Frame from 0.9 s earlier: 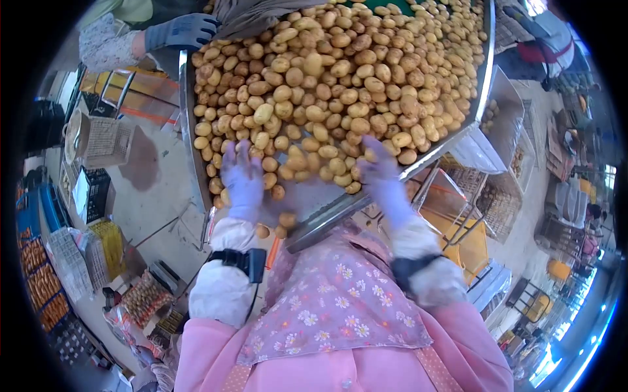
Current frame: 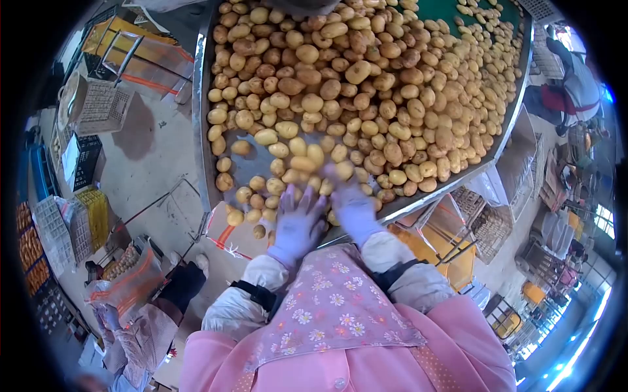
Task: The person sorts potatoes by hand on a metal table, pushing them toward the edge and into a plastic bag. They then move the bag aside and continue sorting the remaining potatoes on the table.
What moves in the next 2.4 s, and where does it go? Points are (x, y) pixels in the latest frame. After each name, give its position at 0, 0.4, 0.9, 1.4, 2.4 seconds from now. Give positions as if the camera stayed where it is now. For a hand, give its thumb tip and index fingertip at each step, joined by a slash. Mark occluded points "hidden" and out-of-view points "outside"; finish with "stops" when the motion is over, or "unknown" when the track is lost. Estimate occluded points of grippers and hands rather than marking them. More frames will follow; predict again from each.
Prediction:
long yellow potato: (315, 155) (312, 151) (312, 151) (323, 171) hidden
bunch of small yellow potatoes: (289, 184) (321, 195) (323, 211) (330, 207) hidden
left hand: (309, 215)/(309, 191) (289, 201)/(292, 180) (273, 218)/(272, 197) (305, 228)/(306, 207) (330, 218)/(335, 195)
right hand: (339, 197)/(337, 172) (443, 212)/(449, 199) (337, 171)/(340, 141) (357, 217)/(351, 200) (363, 191)/(369, 170)

